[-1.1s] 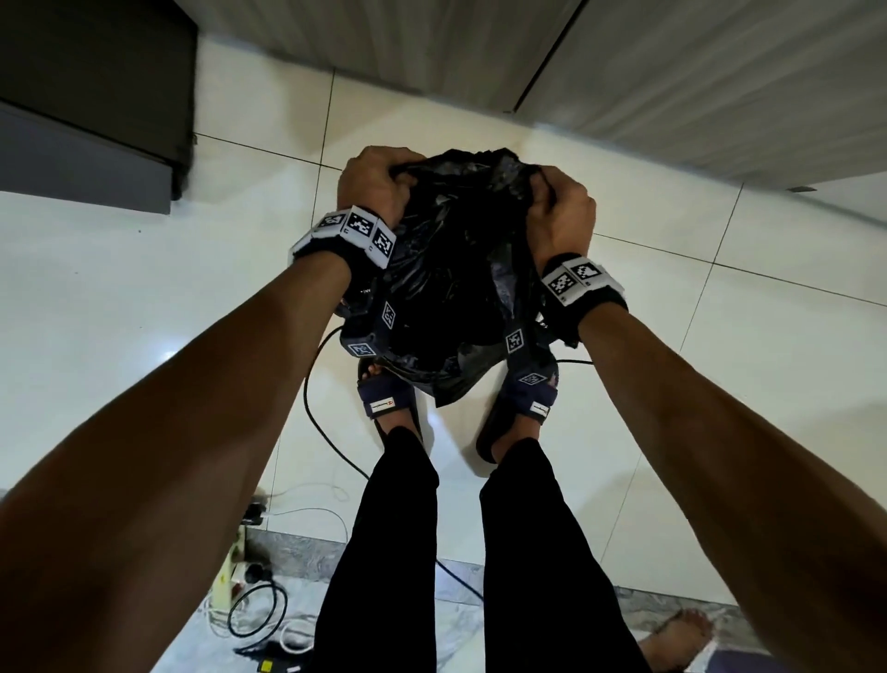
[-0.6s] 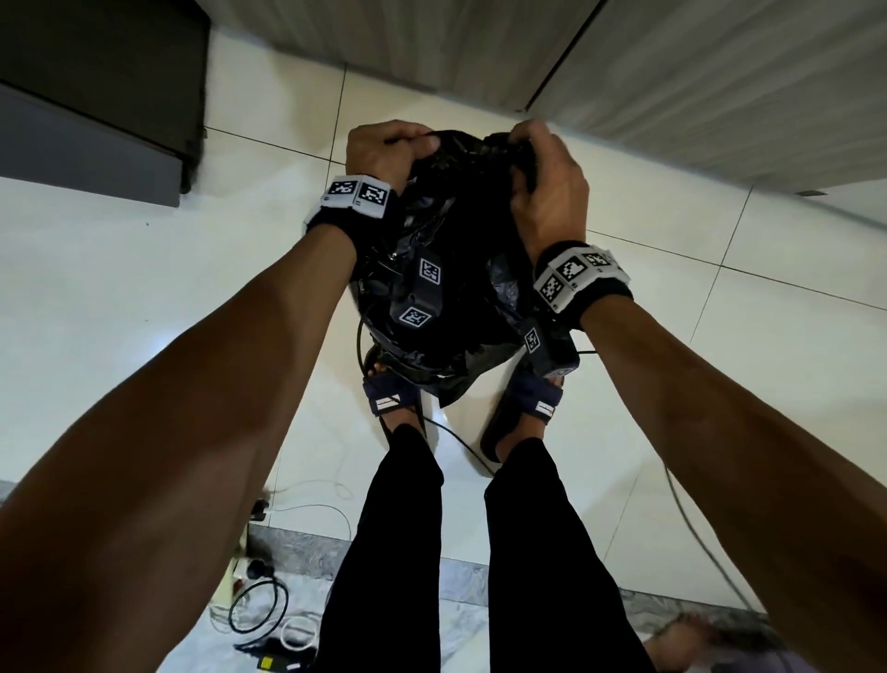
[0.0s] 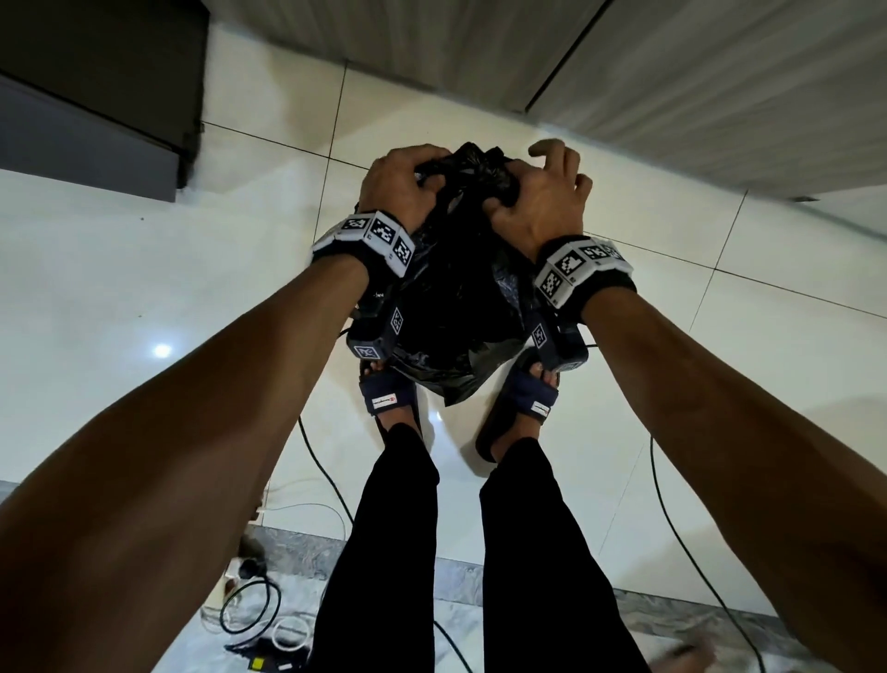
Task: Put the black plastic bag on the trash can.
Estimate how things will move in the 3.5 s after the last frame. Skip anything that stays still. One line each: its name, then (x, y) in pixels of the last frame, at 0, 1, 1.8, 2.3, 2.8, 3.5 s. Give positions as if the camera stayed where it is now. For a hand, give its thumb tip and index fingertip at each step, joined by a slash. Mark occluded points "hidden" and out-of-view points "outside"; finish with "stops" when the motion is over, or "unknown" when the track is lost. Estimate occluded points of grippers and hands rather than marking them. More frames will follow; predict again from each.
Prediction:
black plastic bag: (455, 264) (452, 246) (436, 236) (256, 109) (173, 57) (158, 45)
small round trash can: (455, 271) (452, 246) (435, 225) (252, 94) (165, 40) (148, 28)
left hand: (438, 177)/(448, 154) (399, 161)/(409, 145) (366, 299)/(329, 245) (185, 182)/(140, 145) (179, 154)/(97, 123) (176, 151)/(62, 104)
right hand: (491, 204)/(501, 171) (532, 197)/(531, 161) (531, 259)/(546, 183) (369, 119)/(358, 32) (274, 74)/(291, 18) (253, 78)/(281, 11)

